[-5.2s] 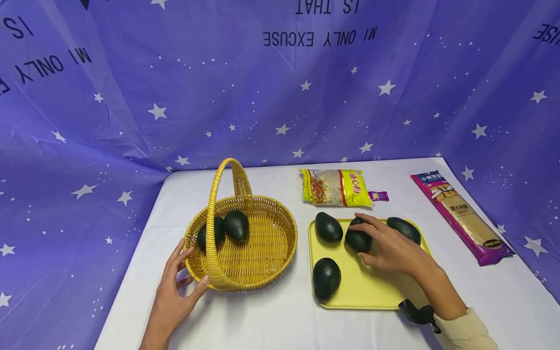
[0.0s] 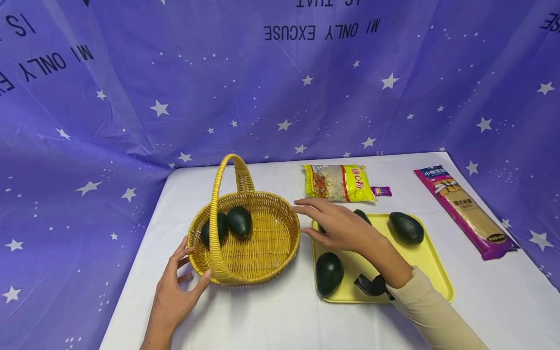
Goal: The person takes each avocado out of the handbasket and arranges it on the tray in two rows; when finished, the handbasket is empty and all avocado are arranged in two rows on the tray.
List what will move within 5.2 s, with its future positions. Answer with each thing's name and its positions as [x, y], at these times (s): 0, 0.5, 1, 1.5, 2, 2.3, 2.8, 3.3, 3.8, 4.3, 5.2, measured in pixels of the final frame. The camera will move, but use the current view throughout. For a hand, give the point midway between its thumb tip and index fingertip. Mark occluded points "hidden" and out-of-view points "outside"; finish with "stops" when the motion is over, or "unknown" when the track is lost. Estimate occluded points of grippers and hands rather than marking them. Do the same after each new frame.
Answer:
right hand: [296, 222] [286, 222] [276, 223] [269, 225] [257, 229] [251, 231] [245, 232] [237, 228] [231, 227] [233, 228] [234, 235]

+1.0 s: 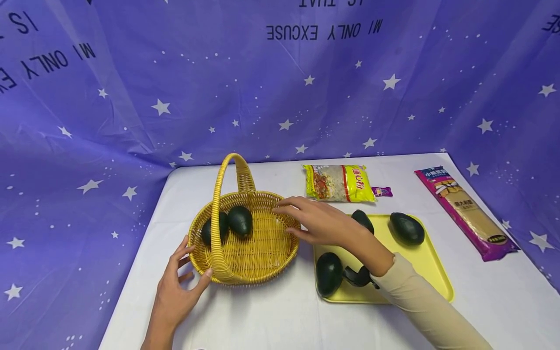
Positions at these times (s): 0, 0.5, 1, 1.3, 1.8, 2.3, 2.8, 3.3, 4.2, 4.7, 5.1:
right hand: [277, 222] [270, 225] [258, 229] [252, 230] [246, 231] [238, 228] [232, 227] [234, 227] [235, 234] stops

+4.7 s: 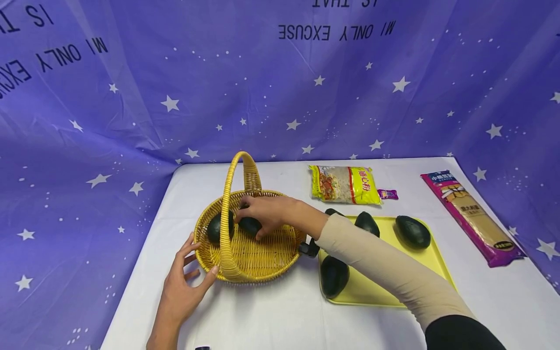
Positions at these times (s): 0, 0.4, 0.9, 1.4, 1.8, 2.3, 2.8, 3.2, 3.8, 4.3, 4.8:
dark green avocado: [249, 225] [253, 224] [257, 222] [264, 222] [269, 225] [280, 227] [287, 227] [293, 227] [306, 228] [317, 232] [327, 237]
right hand: [243, 233] [245, 232] [251, 233] [258, 234] [263, 236] [274, 238] [281, 238] [288, 238] [301, 238] [312, 242] [324, 248]

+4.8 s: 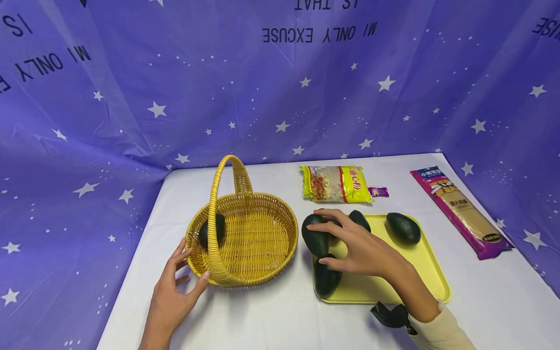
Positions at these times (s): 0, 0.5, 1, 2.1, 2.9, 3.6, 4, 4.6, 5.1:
dark green avocado: [316, 236] [326, 242] [336, 249] [354, 264] [360, 273] [364, 279] [367, 281] [364, 279] [362, 278]
right hand: [314, 247] [324, 253] [334, 260] [351, 274] [355, 284] [360, 289] stops

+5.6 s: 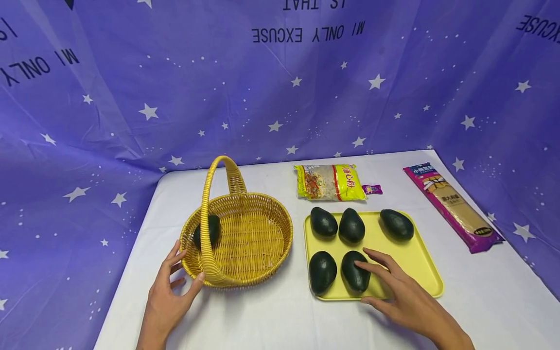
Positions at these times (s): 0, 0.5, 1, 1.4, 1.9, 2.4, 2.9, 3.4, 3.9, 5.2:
right hand: [358, 284] [358, 276] [352, 267] [344, 262] [332, 257] [319, 255] [314, 250] [304, 250] [297, 249] [269, 241]

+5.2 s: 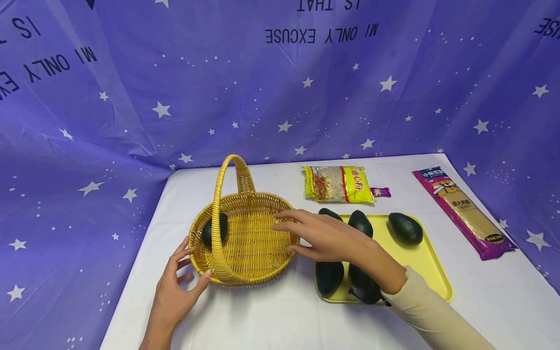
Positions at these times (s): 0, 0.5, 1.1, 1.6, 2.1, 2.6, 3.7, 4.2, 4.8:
right hand: [278, 240] [269, 239] [259, 235] [246, 236] [236, 235] [232, 233] [216, 232] [214, 235] [211, 235]

